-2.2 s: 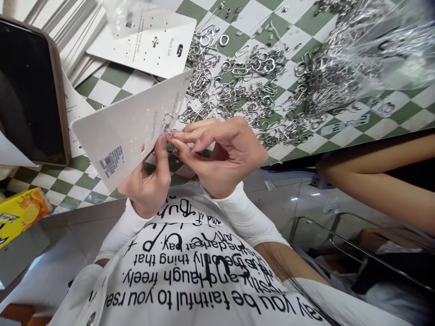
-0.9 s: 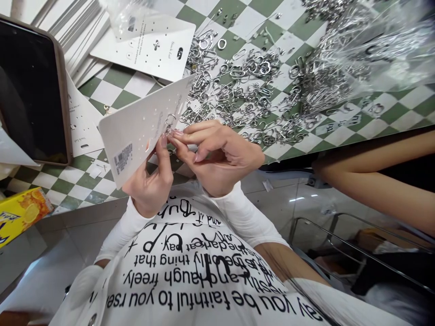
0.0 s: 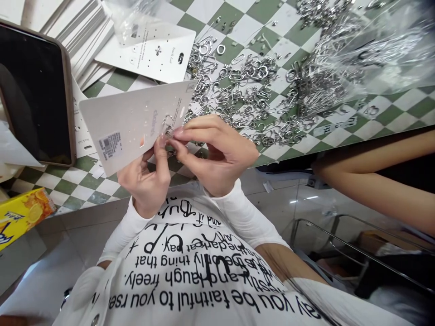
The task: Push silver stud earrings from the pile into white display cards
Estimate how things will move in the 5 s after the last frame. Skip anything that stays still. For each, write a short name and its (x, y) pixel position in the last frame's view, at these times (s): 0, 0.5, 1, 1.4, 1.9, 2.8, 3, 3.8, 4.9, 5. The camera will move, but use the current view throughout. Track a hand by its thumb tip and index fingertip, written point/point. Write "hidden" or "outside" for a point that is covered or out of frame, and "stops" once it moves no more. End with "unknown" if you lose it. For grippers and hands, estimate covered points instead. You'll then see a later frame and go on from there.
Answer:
white earring display card: (135, 124) (134, 125) (129, 124) (129, 123) (136, 124) (96, 124) (97, 122) (101, 120) (131, 132) (131, 131)
small silver earring: (168, 128) (169, 128) (167, 128) (167, 129) (170, 129) (143, 141) (143, 139) (147, 138) hidden hidden
small silver earring: hidden hidden hidden hidden hidden hidden hidden (183, 154) (163, 130) (160, 133)
left hand: (161, 142)/(160, 136) (163, 143)/(165, 139) (158, 144)/(160, 139) (159, 141)/(160, 137) (161, 141)/(163, 139) (139, 137)/(140, 147) (139, 136)/(139, 145) (143, 134)/(146, 148) (153, 138)/(145, 133) (152, 138)/(144, 133)
right hand: (177, 139)/(175, 143) (176, 141)/(173, 141) (176, 144)/(174, 142) (177, 145)/(175, 145) (178, 142)/(172, 143) (193, 159)/(189, 166) (207, 152)/(198, 160) (190, 156)/(187, 162) (174, 143)/(183, 156) (170, 144)/(178, 158)

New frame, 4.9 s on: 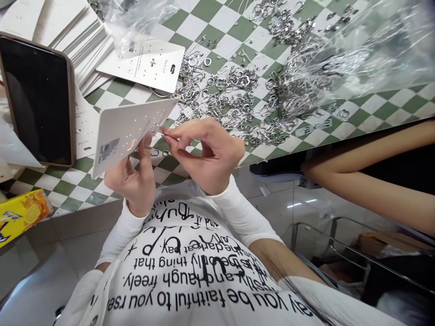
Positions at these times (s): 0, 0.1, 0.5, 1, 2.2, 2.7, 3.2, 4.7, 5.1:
white earring display card: (129, 131) (129, 130) (129, 127) (139, 135) (140, 131) (143, 132) (145, 145) (130, 123) (128, 113)
small silver earring: (158, 129) (156, 133) (157, 138) (156, 135) stops
left hand: (149, 138)/(142, 132) (148, 137)/(141, 132) (147, 137)/(139, 133) (149, 138)/(150, 135) (149, 139)/(147, 132) (149, 139)/(150, 134) (148, 141)/(154, 130) (151, 135)/(148, 135) (153, 133)/(156, 140)
right hand: (169, 142)/(177, 154) (165, 143)/(172, 156) (168, 143)/(163, 155) (164, 145)/(168, 163) (163, 144)/(170, 162) (162, 144)/(170, 161) (164, 144)/(172, 163) (162, 143)/(154, 145) (165, 142)/(161, 142)

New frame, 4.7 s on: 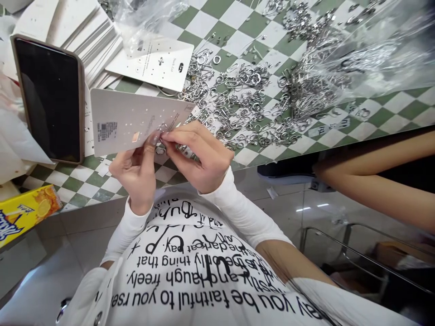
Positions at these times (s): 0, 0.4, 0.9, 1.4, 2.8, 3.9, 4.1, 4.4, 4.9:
white earring display card: (137, 121) (136, 112) (135, 108) (135, 105) (131, 106) (131, 114) (158, 108) (219, 95) (209, 125)
left hand: (157, 134)/(155, 133) (160, 132)/(162, 138) (158, 131)/(150, 168) (159, 133)/(151, 168) (155, 131)/(150, 168) (153, 133)/(145, 174) unknown
right hand: (169, 142)/(161, 143) (172, 141)/(168, 141) (171, 138)/(164, 140) (174, 138)/(168, 141) (170, 141)/(170, 141) (203, 131)/(188, 143) (264, 119)/(233, 116) (216, 124)/(219, 124) (224, 131)/(223, 138)

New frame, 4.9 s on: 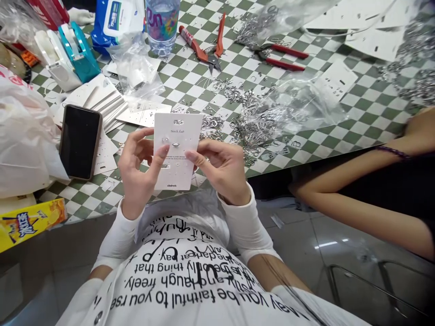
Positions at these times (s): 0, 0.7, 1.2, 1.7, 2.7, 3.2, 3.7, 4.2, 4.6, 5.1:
white earring display card: (176, 151) (171, 158) (176, 155) (138, 150) (121, 146) (125, 147) (126, 148) (126, 149) (131, 150) (135, 158)
left hand: (169, 147)/(158, 133) (173, 145)/(163, 143) (159, 143)/(160, 139) (145, 153)/(122, 143) (130, 148)/(107, 142) (132, 149)/(109, 142) (132, 150)/(110, 143) (133, 151)/(110, 143) (144, 155)/(114, 145) (146, 162)/(118, 152)
right hand: (185, 155)/(186, 159) (180, 159)/(181, 162) (186, 153)/(186, 160) (204, 143)/(198, 136) (206, 148)/(207, 151) (204, 149)/(203, 144) (210, 144)/(207, 143) (196, 152)/(195, 153) (203, 143)/(201, 142) (210, 140)/(208, 142)

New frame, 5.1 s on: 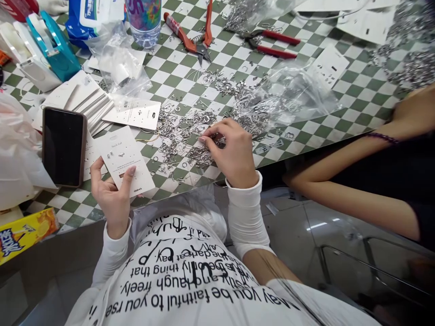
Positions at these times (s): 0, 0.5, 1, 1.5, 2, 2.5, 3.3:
white earring display card: (124, 162) (125, 163) (155, 156) (175, 158) (178, 159) (182, 161) (151, 163)
silver stud earring: hidden (180, 145) (167, 151) (165, 152) (168, 152) (171, 155) (140, 162)
left hand: (136, 166)/(106, 157) (136, 167)/(108, 157) (165, 168)/(137, 145) (182, 175)/(158, 145) (184, 175)/(164, 144) (189, 174)/(167, 144) (140, 161)/(133, 158)
right hand: (202, 138)/(200, 140) (180, 144)/(180, 147) (171, 153)/(172, 148) (166, 153)/(169, 155) (169, 153)/(172, 156) (172, 157)/(175, 160) (190, 156)/(174, 151)

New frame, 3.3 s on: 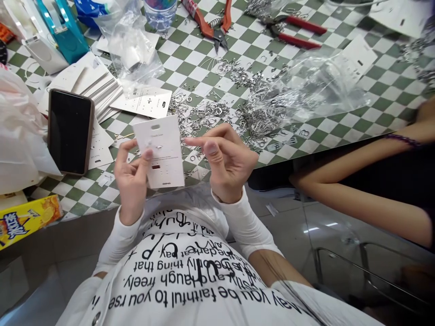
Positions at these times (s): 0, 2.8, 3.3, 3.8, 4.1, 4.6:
white earring display card: (160, 152) hidden (146, 194) (138, 191) (142, 190) (153, 188)
silver stud earring: (149, 150) (143, 182) (152, 185) (151, 177) (153, 177) (160, 182)
right hand: (205, 144)/(189, 138) (148, 178)/(150, 180) (149, 185)/(153, 183) (160, 187)/(160, 173) (160, 190)/(161, 176) (164, 183)/(164, 182)

